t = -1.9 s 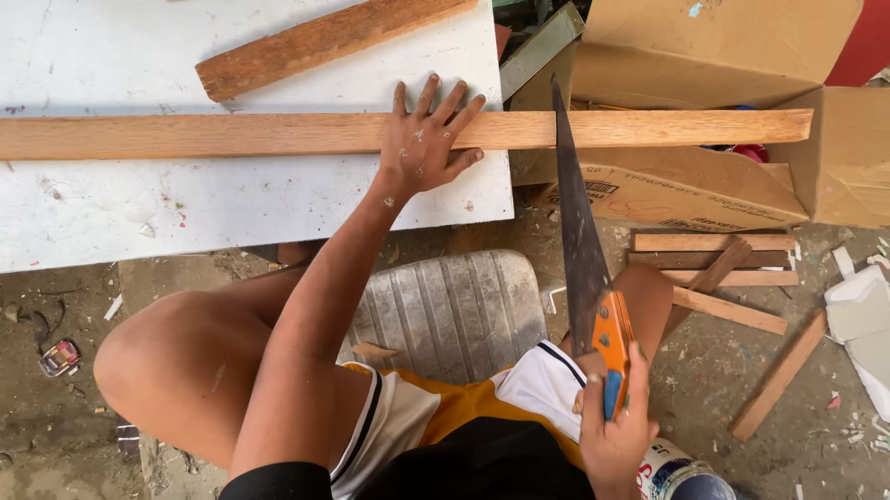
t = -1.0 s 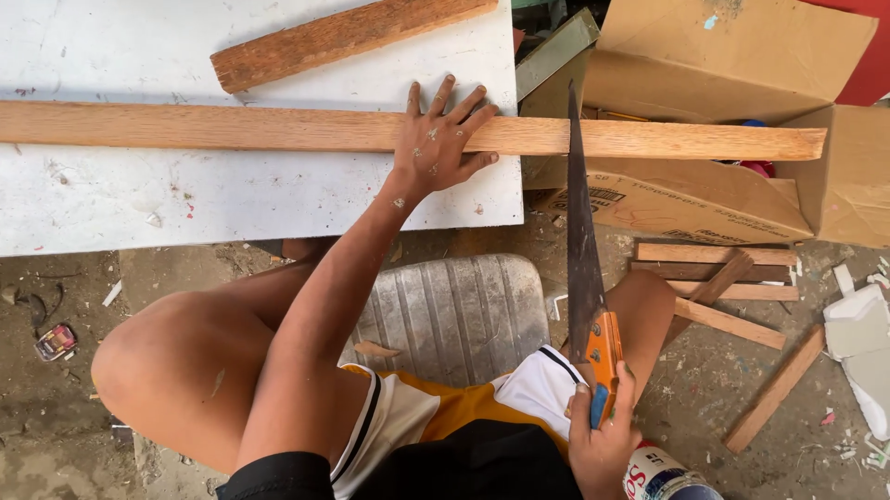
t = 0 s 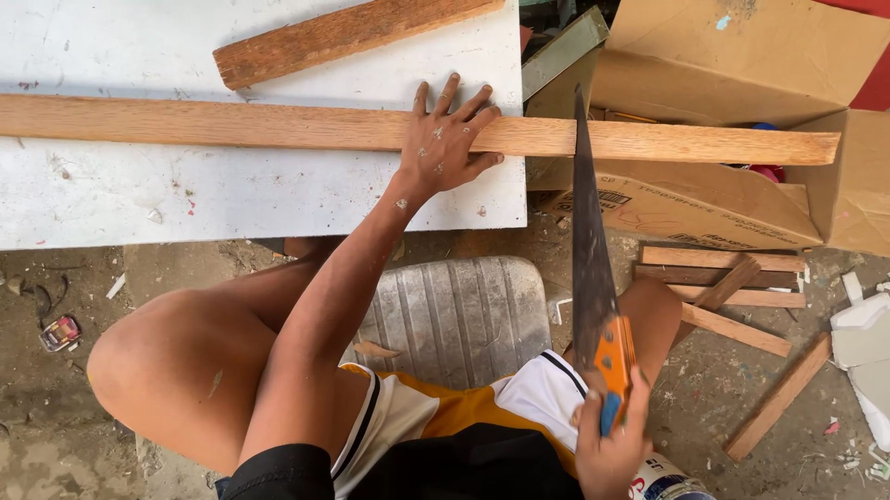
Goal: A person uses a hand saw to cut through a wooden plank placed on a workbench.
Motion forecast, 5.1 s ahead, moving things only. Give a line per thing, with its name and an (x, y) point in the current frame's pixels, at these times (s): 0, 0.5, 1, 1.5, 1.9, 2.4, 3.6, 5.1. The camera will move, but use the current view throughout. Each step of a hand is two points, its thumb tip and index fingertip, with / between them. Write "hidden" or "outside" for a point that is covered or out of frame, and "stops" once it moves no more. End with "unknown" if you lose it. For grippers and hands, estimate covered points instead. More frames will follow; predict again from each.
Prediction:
hand saw with orange and blue handle: (594, 282) (598, 89) (593, 277) (600, 79) (595, 162) (590, 151) (599, 90) (590, 206)
right hand: (595, 394)/(635, 366) (589, 200)/(628, 165) (591, 385)/(628, 361) (594, 194)/(630, 153) (590, 270)/(628, 237) (590, 257)/(614, 222) (591, 202)/(628, 164) (593, 306)/(618, 279)

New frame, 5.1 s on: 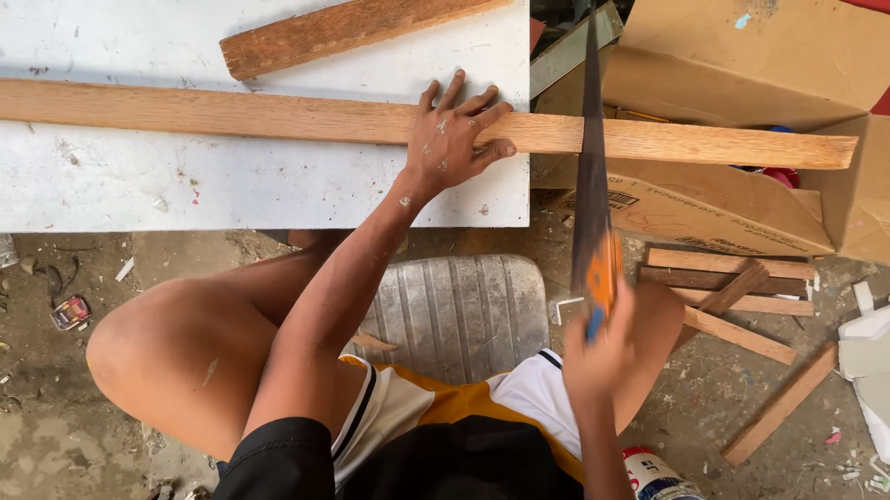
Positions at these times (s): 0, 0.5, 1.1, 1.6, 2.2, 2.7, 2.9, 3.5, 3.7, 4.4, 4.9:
hand saw with orange and blue handle: (594, 206) (604, 83) (594, 287) (600, 117) (602, 97) (598, 281) (601, 220) (593, 263) (595, 270) (599, 81) (589, 280)
right hand: (593, 307)/(619, 281) (595, 198)/(628, 156) (592, 396)/(628, 368) (593, 240)/(627, 192) (603, 214)/(633, 161) (598, 402)/(635, 367) (600, 328)/(633, 294) (586, 381)/(620, 345) (591, 383)/(628, 353) (590, 198)/(633, 149) (604, 391)/(597, 396)

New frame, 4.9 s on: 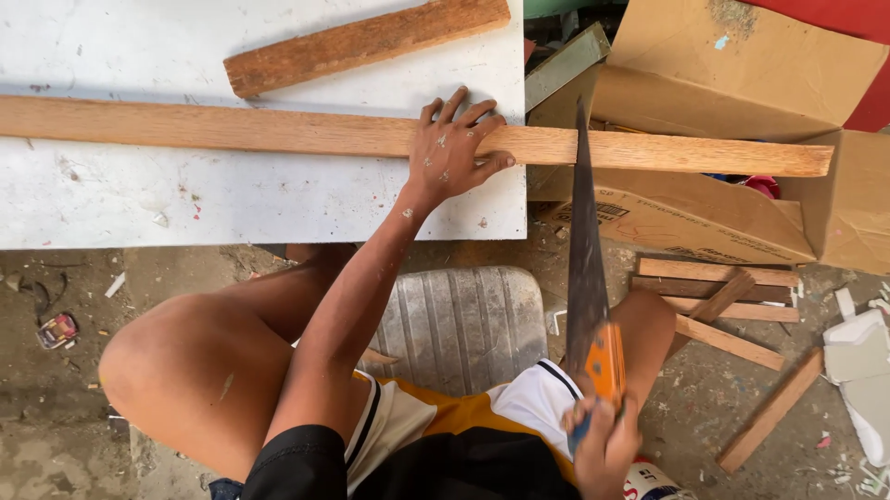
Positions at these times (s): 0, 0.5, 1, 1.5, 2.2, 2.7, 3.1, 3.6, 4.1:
hand saw with orange and blue handle: (587, 289) (595, 158) (588, 182) (587, 281) (594, 152) (588, 188) (602, 83) (600, 85) (599, 102)
right hand: (604, 398)/(598, 404) (600, 259)/(592, 266) (592, 276)/(573, 288) (601, 380)/(572, 395) (602, 248)/(575, 261) (585, 276)/(575, 304) (617, 157)/(598, 181) (616, 162)/(597, 186) (591, 192)/(576, 196)

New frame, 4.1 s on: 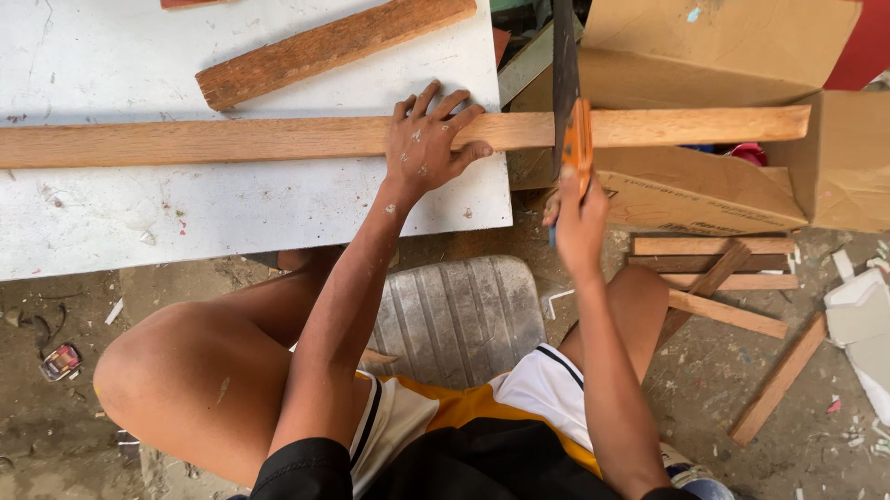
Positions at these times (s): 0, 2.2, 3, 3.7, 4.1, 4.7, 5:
hand saw with orange and blue handle: (567, 83) (574, 232) (580, 205) (566, 66) (584, 289) (575, 191) (580, 254)
right hand: (568, 174)/(555, 179) (597, 324)/(586, 362) (601, 291)/(587, 338) (582, 147)/(562, 174) (606, 377)/(599, 413) (591, 278)/(580, 319) (598, 340)/(584, 377)

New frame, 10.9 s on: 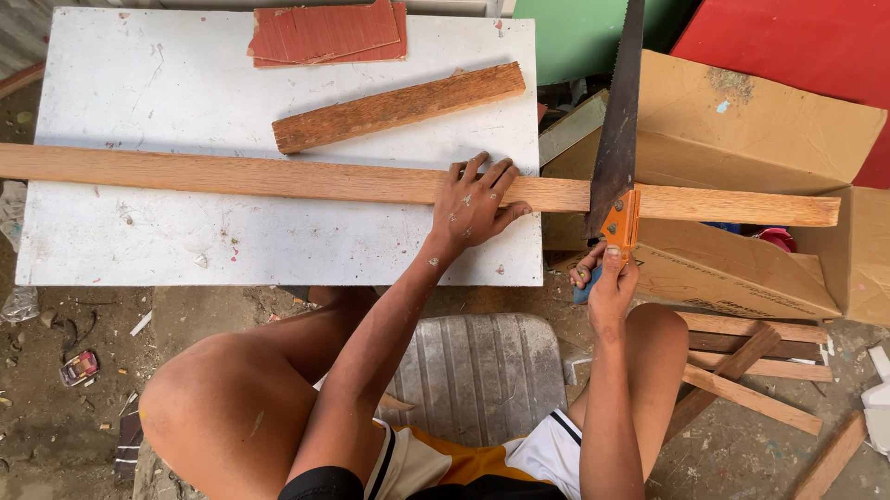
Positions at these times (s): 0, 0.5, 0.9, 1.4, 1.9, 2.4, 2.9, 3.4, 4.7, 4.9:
hand saw with orange and blue handle: (615, 158) (615, 160) (614, 160) (615, 159) (614, 160) (615, 159) (614, 159) (615, 161) (613, 127) (608, 132)
left hand: (525, 207)/(515, 172) (526, 207)/(516, 172) (525, 207)/(515, 172) (526, 207)/(516, 172) (526, 207)/(516, 172) (526, 208)/(516, 172) (527, 207)/(516, 173) (527, 207)/(520, 172) (532, 189)/(520, 160) (530, 193)/(519, 162)
right hand: (616, 249)/(593, 254) (616, 249)/(592, 255) (616, 250)/(592, 254) (616, 249)/(591, 255) (616, 249)/(592, 255) (616, 249)/(591, 254) (616, 249)/(592, 255) (617, 249)/(592, 255) (604, 244)/(607, 231) (599, 243)/(600, 234)

